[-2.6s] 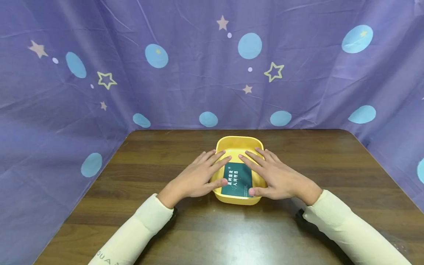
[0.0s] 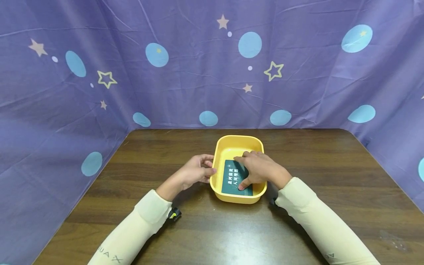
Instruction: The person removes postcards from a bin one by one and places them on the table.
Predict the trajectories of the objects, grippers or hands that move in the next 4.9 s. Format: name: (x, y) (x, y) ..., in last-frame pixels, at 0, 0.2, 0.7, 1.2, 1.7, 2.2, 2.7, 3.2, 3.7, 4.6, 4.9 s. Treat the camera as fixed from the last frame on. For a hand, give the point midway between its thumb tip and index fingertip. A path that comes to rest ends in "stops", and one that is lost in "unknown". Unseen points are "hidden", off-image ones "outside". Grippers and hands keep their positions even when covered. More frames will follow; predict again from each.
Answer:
dark green postcard with white text and star emblem: (237, 177) (237, 177) (237, 175) (238, 174) (242, 169) (255, 151) (274, 140) (291, 140) (292, 150) (289, 169) (288, 173)
right hand: (230, 174) (231, 171) (231, 161) (237, 155) (243, 146) (260, 129) (284, 119) (303, 120) (300, 131) (282, 155) (281, 162)

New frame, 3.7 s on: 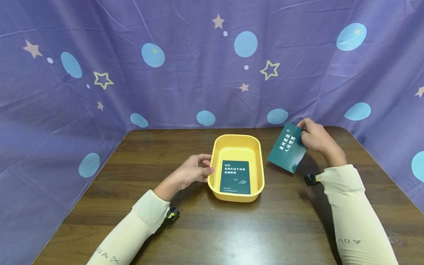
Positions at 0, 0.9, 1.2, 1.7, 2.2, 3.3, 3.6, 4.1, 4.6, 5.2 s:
dark green postcard with white text and star emblem: (288, 149) (286, 168) (285, 171) stops
right hand: (296, 130) (279, 154) (278, 160) (277, 161) (276, 162) (251, 139) (241, 146) (233, 156) (230, 166) (231, 171)

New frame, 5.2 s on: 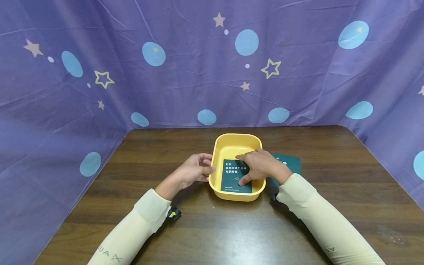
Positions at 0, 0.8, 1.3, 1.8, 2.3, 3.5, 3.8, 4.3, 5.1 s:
dark green postcard with white text and planet drawing: (237, 176) (237, 174) (236, 173) (237, 172) (237, 170) (252, 152) (260, 147) (280, 143) (290, 155)
right hand: (232, 170) (232, 168) (230, 160) (232, 154) (234, 151) (254, 129) (264, 124) (284, 120) (292, 135)

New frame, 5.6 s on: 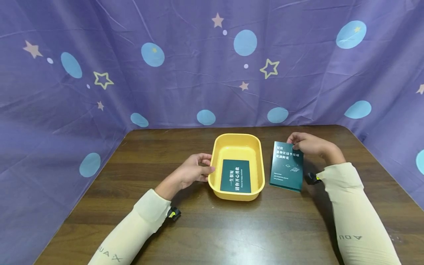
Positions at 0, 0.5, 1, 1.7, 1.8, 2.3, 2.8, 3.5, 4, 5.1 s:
right hand: (287, 146) (281, 155) (282, 159) (281, 160) (281, 160) (279, 157) (270, 145) (248, 138) (235, 149) (229, 167)

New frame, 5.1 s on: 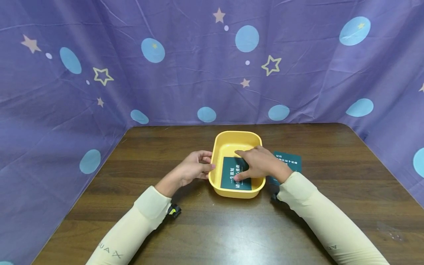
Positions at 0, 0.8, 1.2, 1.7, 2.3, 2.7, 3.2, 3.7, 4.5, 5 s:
dark green postcard with two lines of white text: (237, 173) (236, 173) (236, 172) (236, 171) (235, 169) (235, 169) (235, 168) (239, 164) (255, 148) (275, 139)
right hand: (230, 165) (230, 167) (230, 165) (230, 163) (228, 154) (230, 151) (233, 148) (239, 141) (260, 124) (282, 115)

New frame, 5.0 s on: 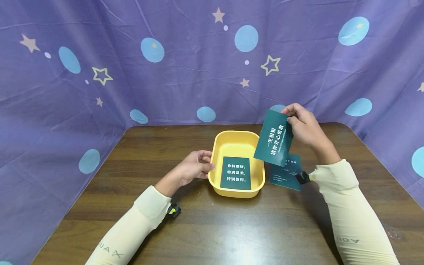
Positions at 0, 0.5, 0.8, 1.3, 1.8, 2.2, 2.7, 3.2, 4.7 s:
dark green postcard with two lines of white text: (274, 138) (289, 145) (289, 151) (288, 161) (286, 165) (286, 167) stops
right hand: (282, 115) (292, 120) (290, 128) (287, 141) (282, 150) (281, 154) (281, 156) (281, 158) (265, 138)

